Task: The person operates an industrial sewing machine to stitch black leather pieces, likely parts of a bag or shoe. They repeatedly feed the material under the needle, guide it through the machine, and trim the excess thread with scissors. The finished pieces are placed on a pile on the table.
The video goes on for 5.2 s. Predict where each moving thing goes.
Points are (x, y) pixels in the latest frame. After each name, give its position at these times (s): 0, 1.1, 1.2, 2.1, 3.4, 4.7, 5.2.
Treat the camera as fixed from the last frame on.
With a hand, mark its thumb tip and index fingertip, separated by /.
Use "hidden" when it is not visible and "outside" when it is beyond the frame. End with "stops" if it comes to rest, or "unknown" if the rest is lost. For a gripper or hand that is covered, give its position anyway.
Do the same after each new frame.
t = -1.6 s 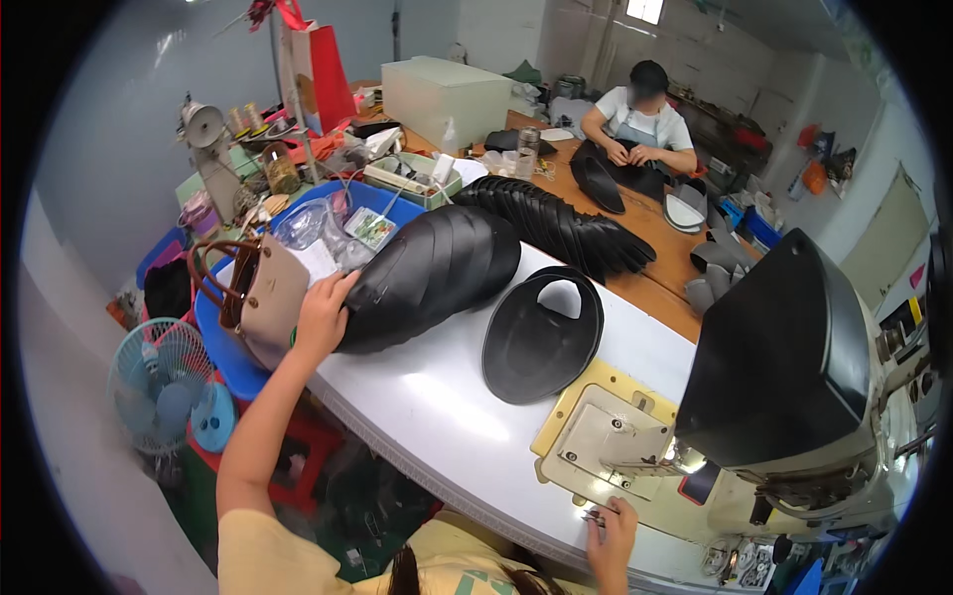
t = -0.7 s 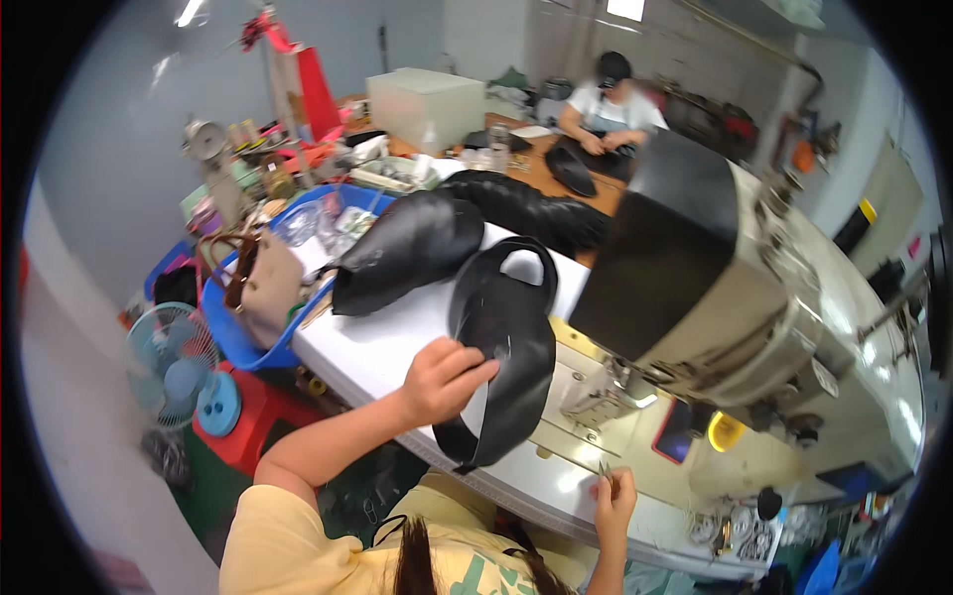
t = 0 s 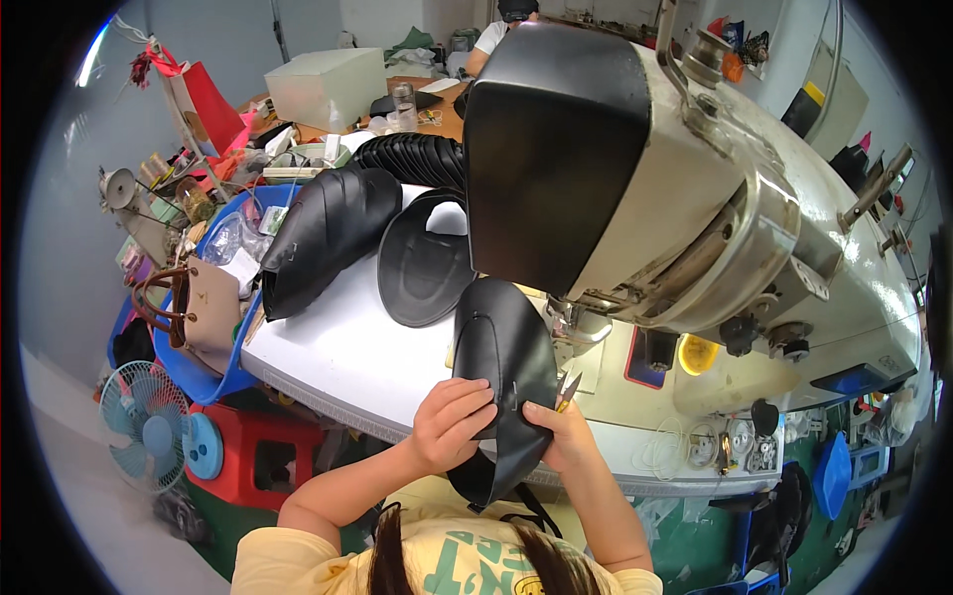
black leather shoe upper: (506, 372) (579, 368) (578, 367) (575, 369) (559, 365) (506, 346) (506, 347)
small thread snips: (567, 393) hidden hidden hidden (593, 403) (596, 386) (553, 451)
left hand: (483, 417)/(489, 408) (543, 348)/(557, 335) (544, 341)/(556, 328) (541, 342)/(550, 333) (541, 337)/(548, 329) (472, 342)/(488, 316) (474, 364)/(481, 338)
right hand: (523, 407)/(519, 383) (606, 359)/(606, 340) (606, 355)/(608, 337) (607, 357)/(608, 349) (577, 382)/(581, 346) (613, 372)/(598, 342) (554, 417)/(554, 402)

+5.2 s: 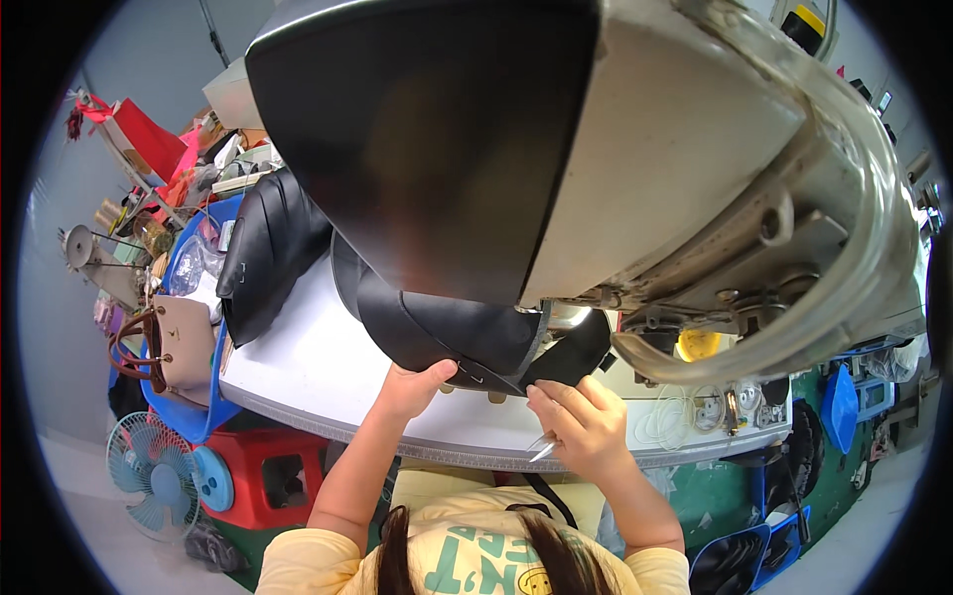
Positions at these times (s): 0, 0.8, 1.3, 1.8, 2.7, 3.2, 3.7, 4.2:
black leather shoe upper: (476, 339) (465, 336) (464, 335) (467, 329) (477, 360) (500, 370) (505, 361) (524, 333)
small thread snips: (545, 448) (572, 425) (585, 407) (516, 408) (568, 398) (588, 373) (606, 351) (621, 330)
left hand: (445, 362)/(449, 330) (460, 365)/(461, 337) (467, 358)/(463, 326) (477, 343)/(471, 313) (432, 403)/(432, 352) (485, 434)/(493, 409) (505, 418)/(523, 410) (544, 413)/(560, 361)
right hand: (541, 409)/(538, 395) (562, 394)/(554, 376) (568, 368)/(564, 351) (532, 380)/(523, 348) (582, 376)/(551, 338) (602, 356)/(581, 342) (605, 326)/(587, 307) (597, 335)/(589, 320)

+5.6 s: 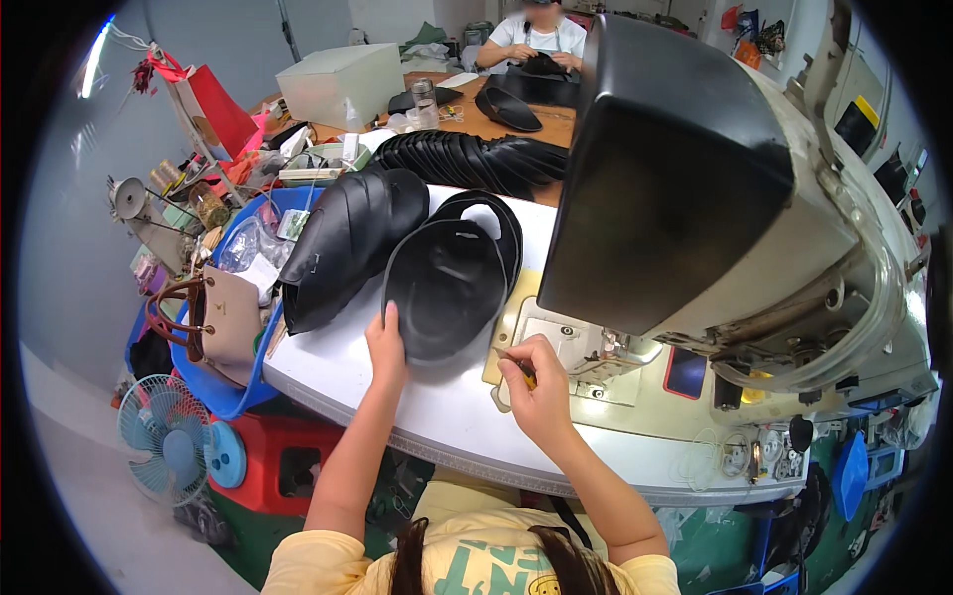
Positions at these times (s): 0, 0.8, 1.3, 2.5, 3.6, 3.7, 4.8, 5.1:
black leather shoe upper: (444, 290) (468, 286) stops
black leather shoe upper: (334, 260) (317, 269) (549, 379) (621, 389) (618, 380) (609, 380) (589, 365) (579, 358)
small thread snips: (523, 372) (517, 384) (629, 417) (678, 411) (613, 437) (617, 434) (657, 390) (659, 378)
left hand: (392, 302)/(404, 304) (266, 288)/(275, 269) (503, 398)/(521, 379) (597, 364)/(612, 355) (588, 357)/(601, 348) (587, 354)/(599, 346) (599, 361)/(609, 346) (562, 371)/(554, 338)
right hand: (499, 362)/(512, 357) (495, 387)/(507, 375) (577, 415)/(593, 374) (643, 402)/(656, 372) (602, 411)/(616, 372) (608, 403)/(621, 363) (654, 362)/(644, 342) (657, 369)/(654, 352)

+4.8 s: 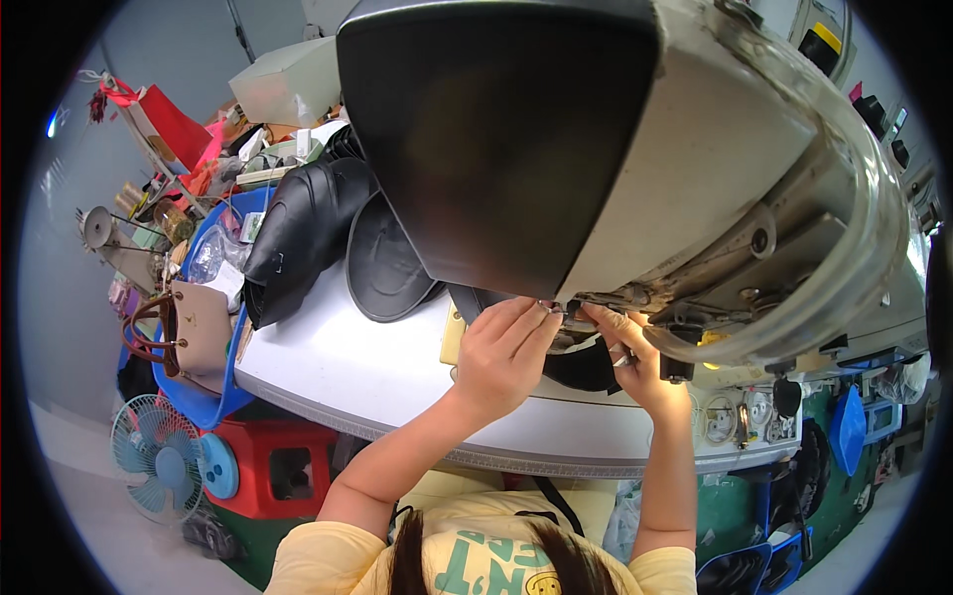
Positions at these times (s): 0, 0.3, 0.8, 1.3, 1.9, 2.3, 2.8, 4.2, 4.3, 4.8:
black leather shoe upper: (539, 336) (531, 330) (507, 332) (490, 336) (487, 333) (485, 328) (504, 341) (520, 361) (533, 364) (560, 325)
small thread snips: (621, 357) (625, 344) (543, 434) (578, 436) (598, 421) (560, 420) (571, 408) hidden hidden (667, 377)
left hand: (547, 331)/(554, 314) (514, 345)/(501, 311) (461, 327)/(476, 304) (459, 360)/(467, 326) (468, 353)/(467, 319) (480, 341)/(470, 305) (449, 344)/(486, 325) (529, 426)/(543, 426) (546, 451)/(555, 449) (523, 358)/(539, 310)
right hand: (616, 327)/(601, 306) (622, 334)/(615, 317) (547, 410)/(543, 381) (573, 399)/(564, 386) (587, 383)/(578, 367) (543, 387)/(557, 357) (584, 384)/(569, 339) (608, 340)/(606, 331) (609, 340)/(607, 331) (631, 388)/(622, 363)

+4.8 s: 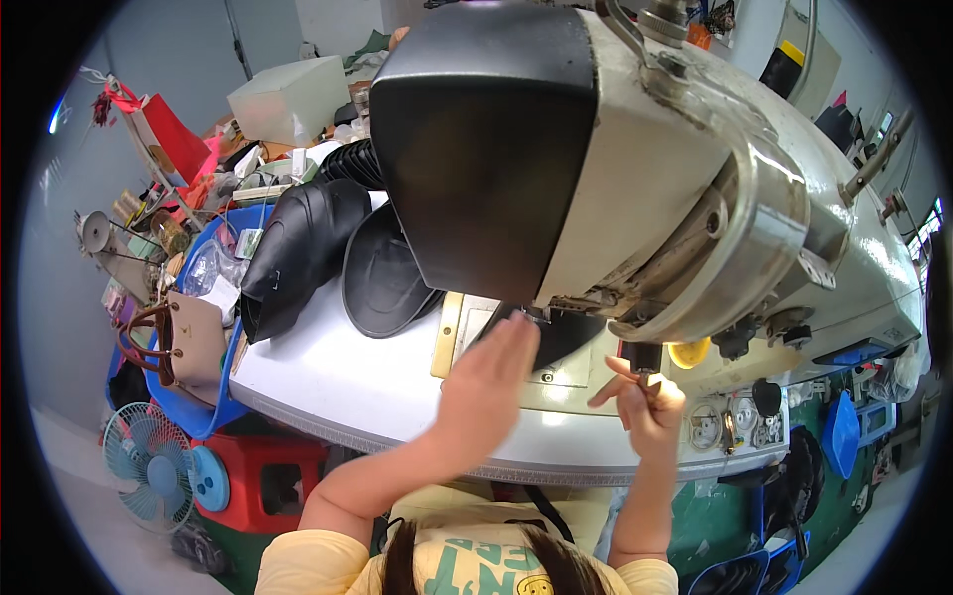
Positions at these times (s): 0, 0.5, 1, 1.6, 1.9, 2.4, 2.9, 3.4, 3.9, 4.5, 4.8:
black leather shoe upper: (542, 336) (420, 340) (384, 310) (372, 273) stops
small thread snips: (645, 382) (458, 338) (445, 338) (514, 388) (518, 403) (506, 406) (438, 441) (579, 494) (619, 445) (657, 389) hidden
green and yellow handled scissors: hidden hidden hidden (230, 348) (230, 348) (235, 335) (227, 354) (593, 469) (653, 390) (650, 377) (646, 372)
left hand: (509, 368)/(522, 323) (377, 341)/(397, 353) (335, 327)/(350, 330) (253, 309)/(250, 302) (227, 354)/(223, 351) (234, 349)/(233, 347) (247, 380)/(246, 375) (472, 460)/(479, 442) (248, 310)/(249, 303) (319, 329)/(320, 321) (339, 331)/(340, 323)
right hand: (611, 393)/(602, 370) (450, 343)/(461, 332) (437, 337)/(443, 334) (498, 395)/(506, 386) (500, 407)/(508, 394) (507, 407)/(503, 399) (438, 438)/(427, 420) (564, 476)/(580, 459) (643, 407)/(666, 388) (645, 389)/(658, 384) (643, 393)/(659, 374)

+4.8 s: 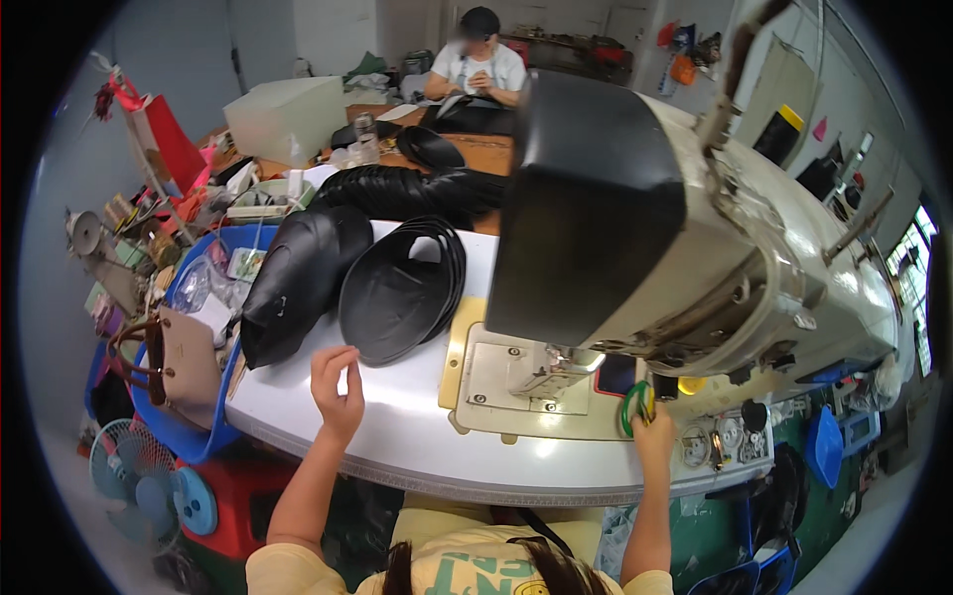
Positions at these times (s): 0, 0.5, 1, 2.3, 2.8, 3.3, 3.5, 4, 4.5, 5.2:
black leather shoe upper: (287, 292) (294, 287) (273, 343) (558, 417) (558, 403) (547, 403) (547, 405) (548, 398) stops
small thread snips: hidden hidden hidden hidden hidden (566, 438) (568, 438) (568, 431) (569, 432) (588, 415)
green and yellow handled scissors: (640, 399) (649, 414) (636, 407) (669, 409) stops
left hand: (351, 362)/(354, 353) (251, 325)/(257, 296) (231, 356)/(238, 334) (538, 392)/(549, 377) (534, 381)/(545, 365) (531, 387)/(545, 370) (534, 386)/(547, 370) (531, 380)/(543, 363) (530, 380)/(538, 368) (535, 367)/(542, 361)
right hand: (637, 418)/(652, 400) (644, 434)/(661, 416) (635, 426)/(651, 409) (581, 394)/(592, 376) (584, 393)/(602, 376) (547, 420)/(569, 373) (550, 419)/(571, 373) (552, 415)/(570, 369) (553, 414)/(571, 367) (578, 397)/(576, 365)

